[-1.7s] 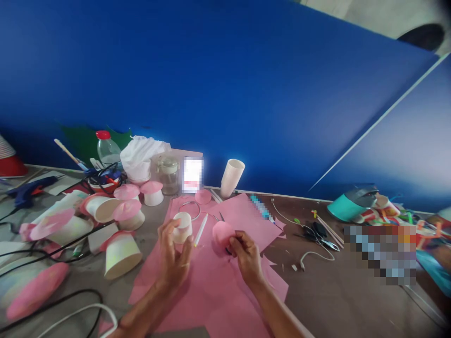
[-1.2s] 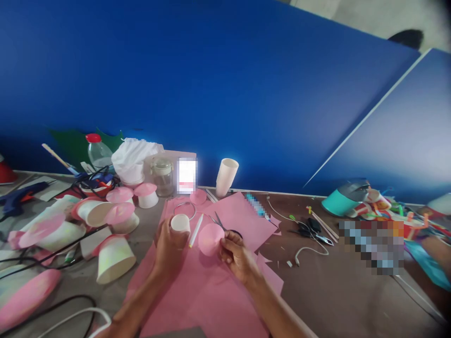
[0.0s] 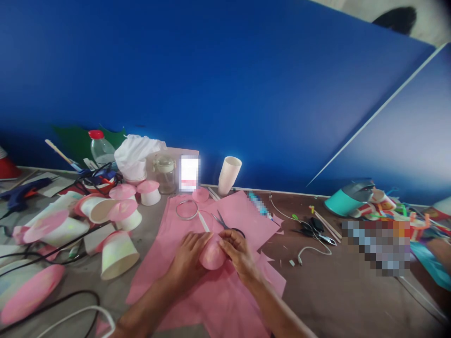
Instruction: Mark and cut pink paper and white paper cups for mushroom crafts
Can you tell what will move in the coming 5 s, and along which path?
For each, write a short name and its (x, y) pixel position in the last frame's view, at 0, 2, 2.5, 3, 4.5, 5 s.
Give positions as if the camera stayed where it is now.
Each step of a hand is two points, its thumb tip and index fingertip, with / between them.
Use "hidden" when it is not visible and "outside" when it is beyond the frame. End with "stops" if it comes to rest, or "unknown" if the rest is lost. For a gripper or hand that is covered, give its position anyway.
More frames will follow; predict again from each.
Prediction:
pink paper mushroom cap: (212, 253) (189, 227) (201, 234) stops
left hand: (211, 262)/(213, 235) (180, 217)/(199, 228) unknown
right hand: (218, 238)/(219, 238) (215, 256)/(205, 241) (219, 252)/(209, 237) (220, 253)/(211, 238) stops

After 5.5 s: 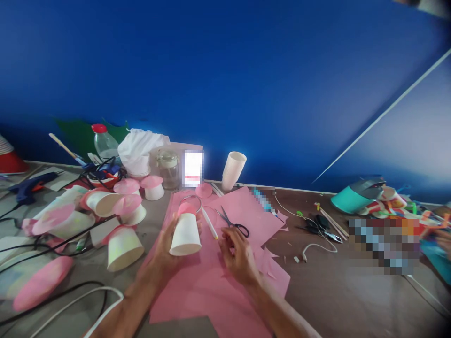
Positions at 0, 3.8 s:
white paper cup: (185, 236) (204, 252)
pink paper mushroom cap: (187, 209) (201, 227)
white marker with yellow tip: (210, 224) (224, 251)
left hand: (181, 219)/(192, 219) (207, 228)/(205, 232)
right hand: (223, 240)/(219, 232) (218, 250)/(215, 257)

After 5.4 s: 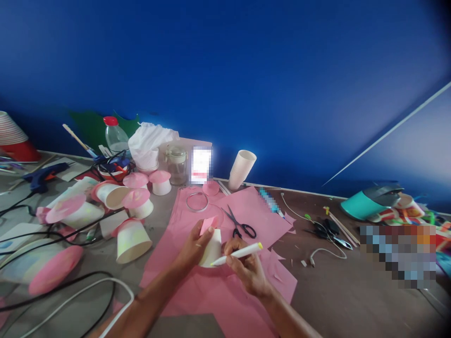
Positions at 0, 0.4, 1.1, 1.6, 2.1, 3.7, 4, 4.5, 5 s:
pink paper mushroom cap: (209, 224) (209, 224) (208, 223) (208, 223) (208, 222) (202, 216) (204, 218) (205, 220) hidden
white marker with yellow tip: (237, 254) (239, 250) (242, 244) (243, 243) (243, 242) (242, 250) (240, 252) (244, 247) (246, 246)
left hand: (217, 225)/(213, 230) (217, 226)/(213, 229) (216, 224)/(214, 228) (215, 224)/(214, 225) (215, 224)/(215, 225) (208, 218)/(209, 227) (210, 221)/(209, 227) (213, 222)/(209, 226) unknown
right hand: (228, 253)/(228, 259) (231, 250)/(230, 256) (232, 241)/(234, 249) (234, 242)/(235, 248) (233, 240)/(236, 247) (239, 249)/(226, 246) (235, 250)/(225, 252) (238, 244)/(229, 247) (238, 242)/(231, 248)

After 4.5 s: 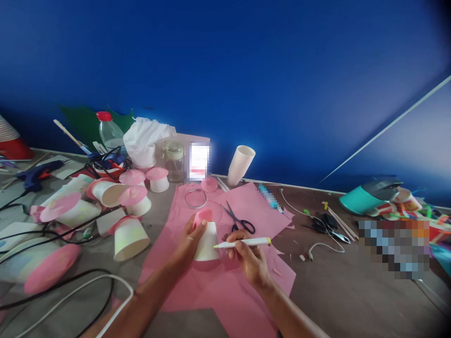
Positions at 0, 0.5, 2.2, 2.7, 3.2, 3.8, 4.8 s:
white marker with yellow tip: (242, 243) (244, 242) (233, 258) (234, 261) (243, 248) (240, 251) (244, 246)
right hand: (237, 240)/(228, 244) (236, 238)/(229, 244) (231, 249)/(219, 241) (223, 261)/(217, 243) (235, 244)/(223, 249) (229, 247)/(219, 258) (232, 241)/(227, 253)

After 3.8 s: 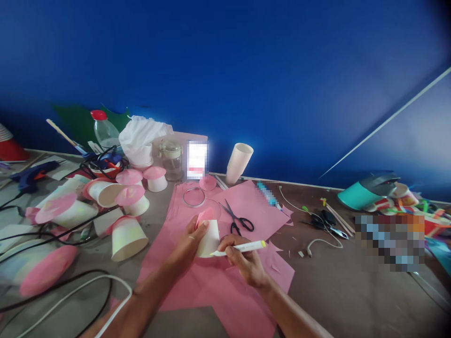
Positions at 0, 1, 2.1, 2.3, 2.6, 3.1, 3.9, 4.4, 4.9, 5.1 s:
white marker with yellow tip: (239, 249) (242, 244) (243, 241) (248, 234) (239, 247) (229, 254) (242, 248) stops
right hand: (227, 245)/(218, 256) (231, 239)/(226, 251) (231, 235)/(227, 244) (241, 227)/(231, 226) (226, 243)/(220, 234) (224, 249)/(213, 236) (230, 249)/(225, 229) (234, 242)/(221, 248) (232, 240)/(223, 249) (232, 241)/(223, 251)

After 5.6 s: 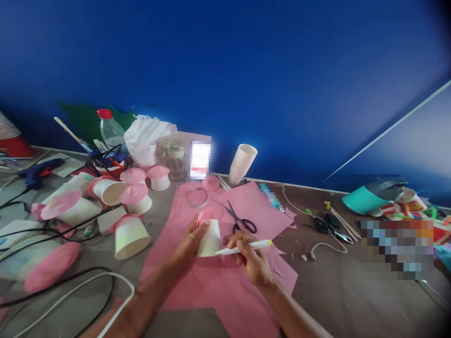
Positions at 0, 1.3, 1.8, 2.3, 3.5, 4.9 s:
white marker with yellow tip: (244, 248) (238, 252) (234, 256) (248, 242) (241, 241) (245, 238)
right hand: (239, 240)/(230, 250) (223, 253)/(220, 238) (229, 248)/(214, 247) (250, 236)/(232, 238) (235, 235)/(226, 246) (235, 233)/(232, 241)

